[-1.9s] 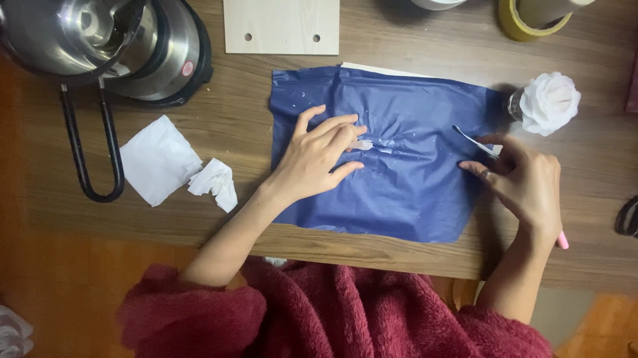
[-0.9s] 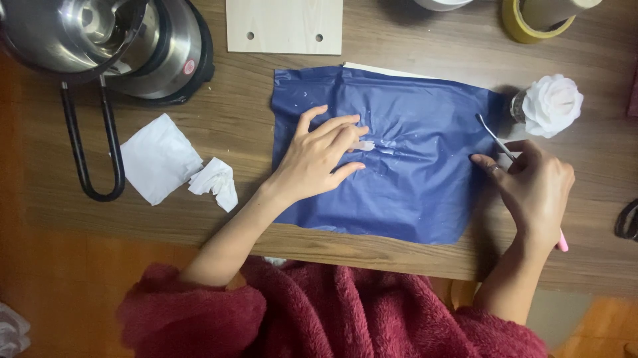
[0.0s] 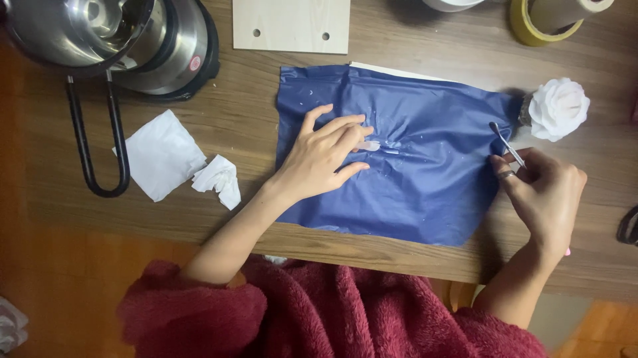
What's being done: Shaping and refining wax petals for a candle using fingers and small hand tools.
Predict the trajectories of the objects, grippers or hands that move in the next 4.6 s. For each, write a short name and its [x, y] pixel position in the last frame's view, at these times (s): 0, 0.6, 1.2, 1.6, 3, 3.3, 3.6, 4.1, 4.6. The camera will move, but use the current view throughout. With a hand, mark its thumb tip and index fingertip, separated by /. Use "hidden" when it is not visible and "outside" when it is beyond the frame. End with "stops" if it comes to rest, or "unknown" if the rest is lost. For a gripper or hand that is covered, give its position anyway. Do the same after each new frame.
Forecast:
metal sculpting tool: [524, 167] [534, 168] [535, 168] [535, 168] [536, 169] [532, 167] [533, 166] [545, 152] [558, 137]
right hand: [495, 160]/[505, 164] [504, 159]/[513, 165] [504, 157]/[513, 164] [505, 157]/[514, 166] [506, 159]/[516, 166] [501, 159]/[512, 166] [501, 156]/[513, 165] [581, 174]/[582, 177] [581, 120]/[572, 136]

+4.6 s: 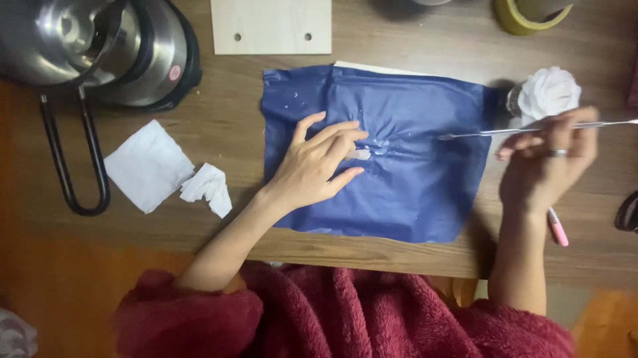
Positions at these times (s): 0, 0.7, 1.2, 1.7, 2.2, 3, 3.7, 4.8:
metal sculpting tool: [543, 129] [516, 128] [505, 135] [484, 148] [480, 149] [477, 154] [477, 151] [468, 138]
white wax bud on a wick: [358, 154] [328, 140] [309, 132] [364, 158] [368, 155] stops
left hand: [361, 167]/[350, 154] [328, 145]/[352, 149] [314, 139]/[325, 162] [367, 160]/[357, 155] [366, 161]/[357, 155] [365, 162]/[359, 153] [365, 161]/[358, 154] [369, 164]/[360, 160]
right hand: [565, 111]/[557, 127] [522, 120]/[510, 128] [505, 122]/[496, 135] [486, 139]/[476, 148] [479, 140]/[469, 150] [474, 144]/[465, 153] [476, 143]/[466, 150] [471, 126]/[457, 135]

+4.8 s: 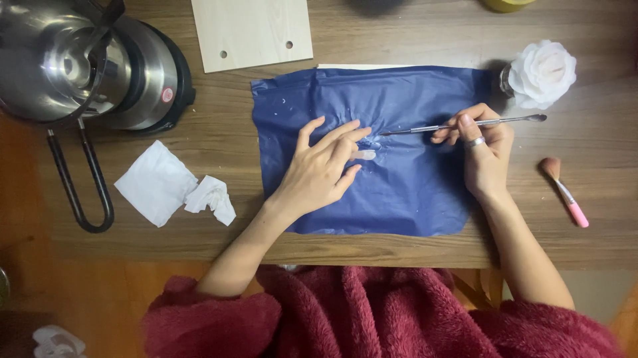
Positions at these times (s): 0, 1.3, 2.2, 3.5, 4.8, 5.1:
metal sculpting tool: [464, 125] [461, 125] [460, 125] [465, 121] [442, 146] [443, 145]
white wax bud on a wick: [363, 155] [362, 152] [361, 151] [362, 150] [322, 130] [323, 136]
left hand: [362, 162]/[352, 159] [361, 161]/[351, 158] [360, 161]/[352, 158] [361, 160]/[353, 157] [356, 153]/[330, 158] [354, 154]/[334, 155]
right hand: [464, 113]/[453, 123] [460, 113]/[450, 123] [459, 114]/[448, 124] [468, 109]/[455, 119] [443, 140]/[434, 142] [445, 135]/[436, 137]

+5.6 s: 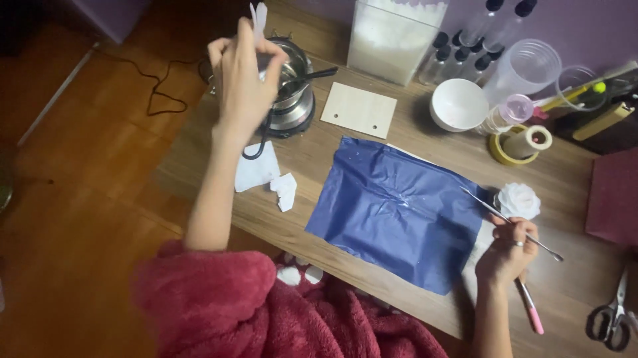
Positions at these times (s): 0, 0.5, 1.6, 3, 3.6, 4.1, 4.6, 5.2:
metal sculpting tool: [511, 224] [487, 255] [529, 300] [446, 241] [446, 241] [446, 241] [448, 242] [485, 217]
white wax bud on a wick: [258, 24] [260, 41] [393, 179] [388, 177] [388, 179] [385, 177] [386, 177] [388, 182]
white rose candle in a glass jar: [516, 202] [516, 202] [516, 202] [536, 188] [556, 167] [564, 162] hidden hidden
left hand: [279, 52]/[256, 23] [261, 71]/[258, 59] [388, 185]/[386, 180] [389, 188]/[383, 186] [385, 187]/[387, 181] [384, 188]/[389, 179] [388, 187]/[388, 184] [390, 191]/[385, 190]
right hand: [519, 223]/[512, 228] [489, 259]/[469, 242] [508, 283]/[512, 281] [524, 200]/[545, 175] [538, 169]/[567, 154] [543, 172]/[577, 149] [440, 238]/[453, 245] [484, 228]/[487, 218]

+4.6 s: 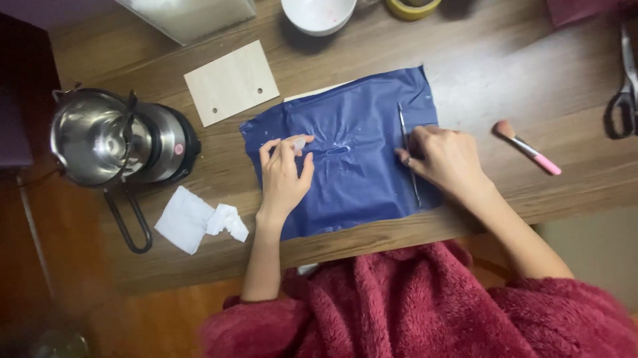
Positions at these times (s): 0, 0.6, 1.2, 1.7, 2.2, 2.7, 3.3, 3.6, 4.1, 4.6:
metal sculpting tool: [409, 154] [419, 116] [452, 132] [390, 126] [393, 132] [394, 140] [447, 135] [446, 134] [448, 135] [456, 135]
white wax bud on a wick: [298, 145] [303, 149] [314, 148] [315, 150] [317, 150] [318, 151] [318, 149] stops
left hand: [309, 153]/[305, 151] [313, 155]/[306, 160] [329, 165]/[313, 153] [329, 164]/[313, 157] [331, 163]/[313, 163] [331, 163]/[314, 164] [329, 161]/[315, 153] [328, 160]/[315, 154] [327, 161]/[315, 146] [326, 160]/[313, 142]
right hand: [400, 153]/[417, 151] [428, 124]/[423, 113] [407, 135]/[437, 124] [357, 145]/[366, 112] [364, 144]/[369, 127] [366, 141]/[363, 131] [407, 133]/[436, 115] [412, 130]/[434, 129] [426, 121]/[441, 140] [430, 119]/[436, 129]

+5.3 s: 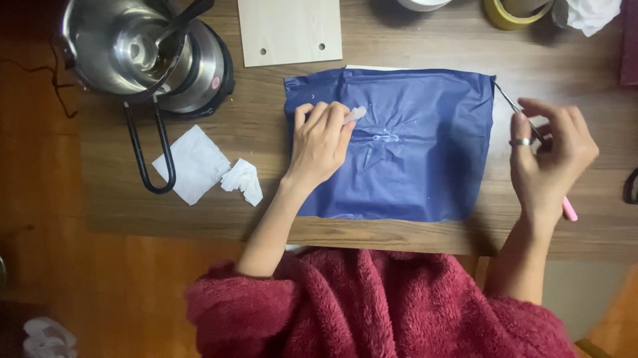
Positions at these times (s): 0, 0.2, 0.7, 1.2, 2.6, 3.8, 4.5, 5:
metal sculpting tool: [533, 129] [514, 128] [482, 117] [482, 119] [467, 122] [430, 171] [434, 192] [451, 178]
white wax bud on a wick: [354, 115] [357, 118] [350, 151] [308, 60] [286, 63] stops
left hand: [350, 121]/[344, 124] [355, 126]/[345, 130] [341, 152]/[354, 148] [309, 67]/[314, 52] [365, 125]/[366, 125] [365, 151]/[353, 144] [387, 165]/[389, 106] [385, 174]/[386, 102]
right hand: [524, 112]/[519, 108] [495, 99]/[491, 104] [468, 104]/[464, 106] [465, 104]/[462, 104] [449, 117]/[448, 116] [425, 168]/[414, 161] [400, 195]/[410, 163] [432, 176]/[431, 162]

